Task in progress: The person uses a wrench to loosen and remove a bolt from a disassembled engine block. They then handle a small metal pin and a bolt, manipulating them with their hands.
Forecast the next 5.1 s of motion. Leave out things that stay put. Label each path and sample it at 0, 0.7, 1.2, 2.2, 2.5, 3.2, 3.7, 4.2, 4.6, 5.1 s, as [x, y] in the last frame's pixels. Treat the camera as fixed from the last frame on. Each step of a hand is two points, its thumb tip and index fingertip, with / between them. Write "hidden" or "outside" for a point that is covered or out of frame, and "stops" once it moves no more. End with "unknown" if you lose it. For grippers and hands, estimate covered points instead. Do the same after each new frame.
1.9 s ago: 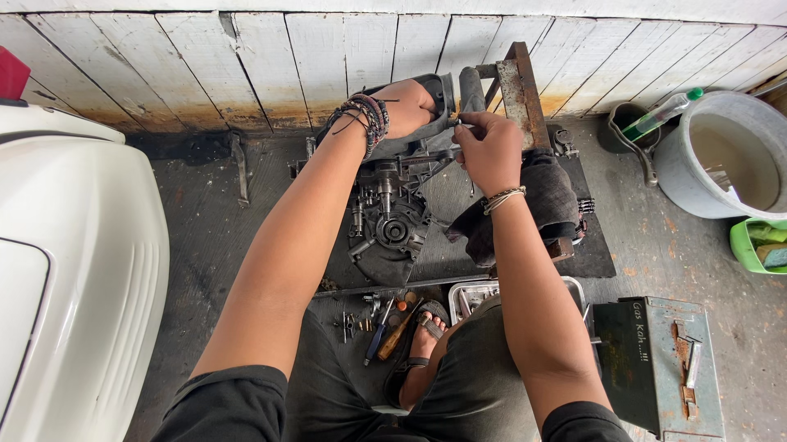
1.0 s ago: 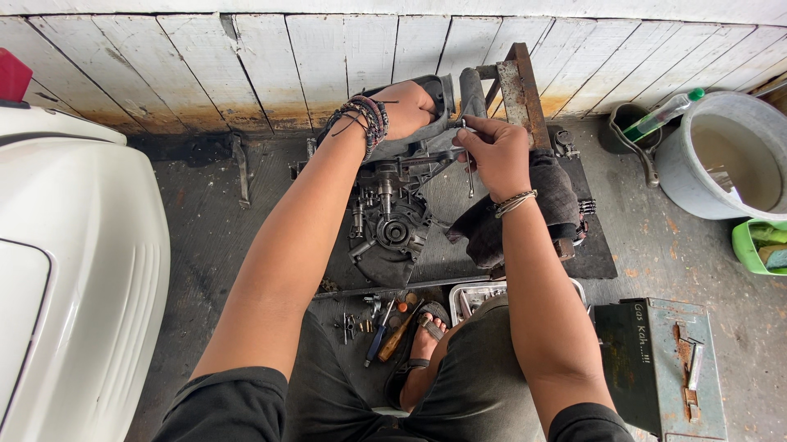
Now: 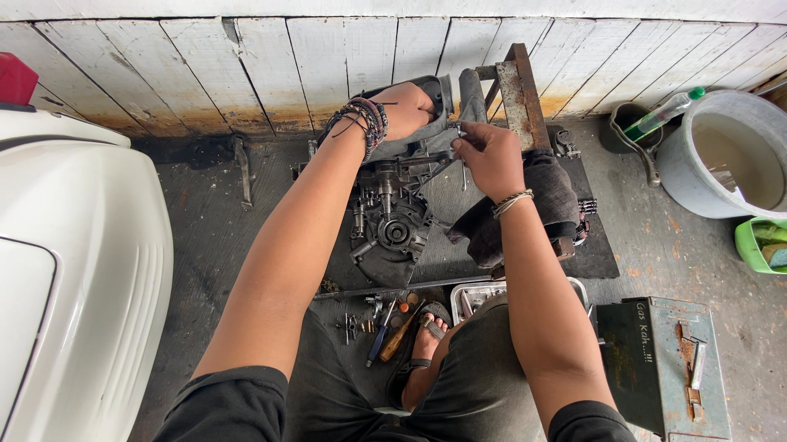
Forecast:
small silver wrench: [462, 160] [468, 158] [460, 157] [465, 157] [461, 161] [468, 159] [464, 158] [461, 160] [467, 127] [470, 124]
right hand: [456, 143]/[459, 125] [459, 128]/[460, 120] [459, 138]/[461, 120] [459, 131]/[461, 119] [458, 133]/[459, 121] [468, 137]/[469, 126] [458, 129]/[454, 122] [460, 135]/[453, 120] [463, 131]/[458, 120] [457, 116]/[460, 134]

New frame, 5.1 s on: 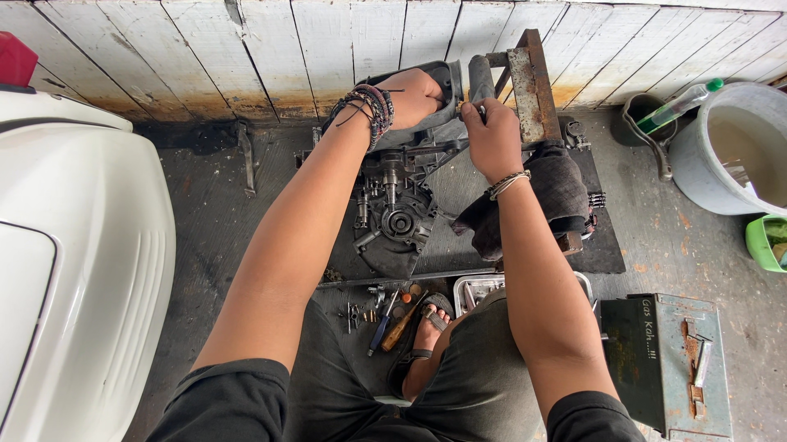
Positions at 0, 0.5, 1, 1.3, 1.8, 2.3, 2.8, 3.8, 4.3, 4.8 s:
small silver wrench: [480, 112] [482, 114] [483, 141] [470, 146] [476, 137] [472, 142] [467, 149] [483, 146] [483, 139] [470, 148]
left hand: [436, 104]/[416, 107] [437, 103]/[418, 109] [437, 103]/[419, 110] [436, 103]/[419, 110] [435, 102]/[417, 109] [435, 103]/[418, 109] [434, 103]/[416, 109] [431, 100]/[438, 112] [432, 100]/[426, 119] [435, 103]/[418, 107]
right hand: [466, 104]/[469, 122] [468, 112]/[465, 113] [482, 116]/[472, 107] [471, 106]/[462, 109] [467, 99]/[464, 119] [468, 101]/[463, 115] [465, 122]/[460, 106] [471, 110]/[472, 112] [470, 110]/[471, 112] [468, 121]/[473, 114]

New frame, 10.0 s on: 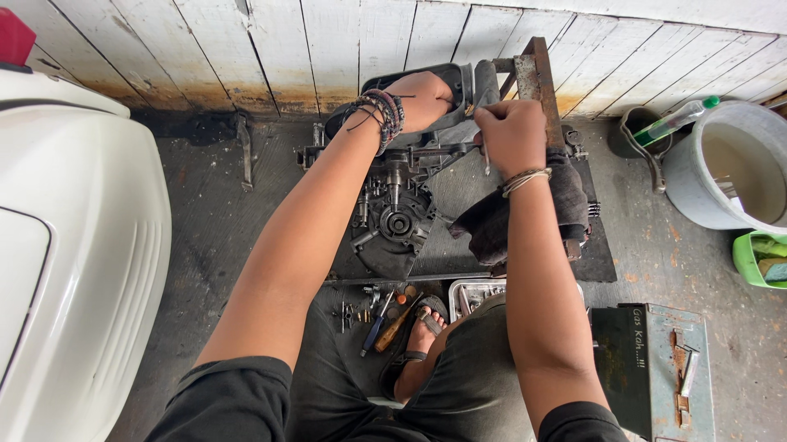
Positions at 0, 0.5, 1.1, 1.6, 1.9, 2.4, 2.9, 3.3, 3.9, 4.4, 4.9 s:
small silver wrench: [484, 147] [482, 149] [484, 157] [484, 148] [485, 154] [493, 136] [491, 151] [491, 150] [483, 158] [480, 131] hidden
left hand: [446, 104]/[427, 109] [439, 100]/[446, 115] [439, 102]/[446, 111] [443, 107]/[426, 108] stops
right hand: [477, 112]/[471, 124] [482, 130]/[479, 110] [488, 131]/[486, 116] [479, 114]/[471, 117] [477, 129]/[476, 111] [480, 134]/[480, 122] [482, 124]/[482, 116] [483, 119]/[476, 118] [477, 135]/[479, 115] [474, 137]/[477, 121] [489, 106]/[498, 131]

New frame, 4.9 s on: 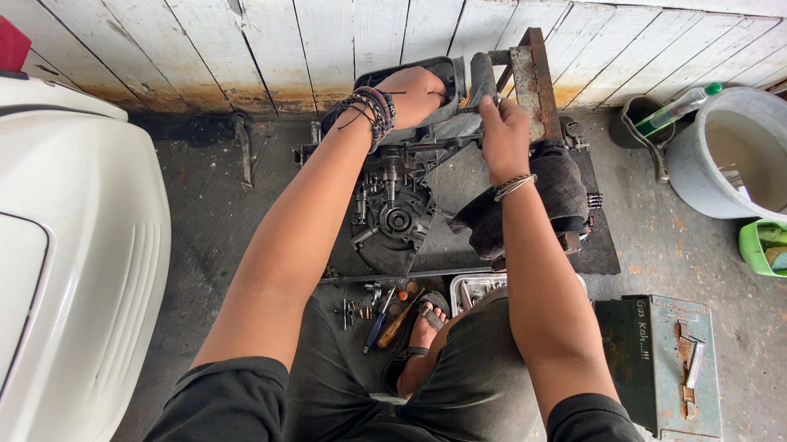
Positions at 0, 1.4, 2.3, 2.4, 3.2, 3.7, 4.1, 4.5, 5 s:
small silver wrench: hidden [479, 141] [481, 116] [481, 115] [481, 149] [482, 144] [482, 143] [474, 150] [478, 125]
left hand: [438, 96]/[419, 102] [436, 99]/[420, 100] [436, 99]/[420, 100] [437, 98]/[420, 102] [436, 94]/[439, 111] [435, 94]/[446, 94] [438, 97]/[422, 108] stops
right hand: [484, 98]/[494, 122] [481, 116]/[477, 110] [476, 125]/[477, 110] [477, 126]/[478, 110] [477, 117]/[477, 109] [478, 112]/[475, 109] [476, 111]/[475, 110] [473, 118]/[475, 113] [473, 125]/[478, 111]

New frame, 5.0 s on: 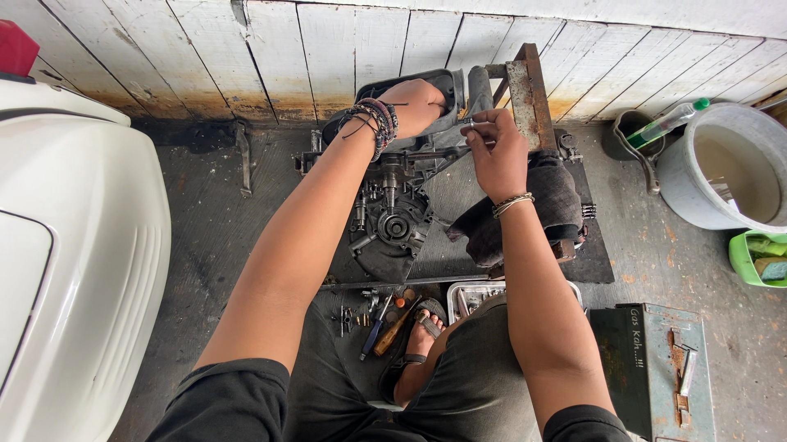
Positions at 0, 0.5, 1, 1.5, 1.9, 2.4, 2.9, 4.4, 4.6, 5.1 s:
small silver wrench: [476, 135] [479, 157] [475, 155] [483, 156] [480, 158] [475, 146] [483, 124] [480, 156] stops
left hand: [437, 109]/[421, 113] [434, 105]/[441, 117] [438, 109]/[420, 113] stops
right hand: [472, 135]/[476, 121] [477, 134]/[478, 123] [473, 132]/[475, 126] [478, 140]/[481, 126] [473, 134]/[476, 124] [473, 132]/[477, 126] [479, 130]/[482, 117] [477, 124]/[467, 115] stops

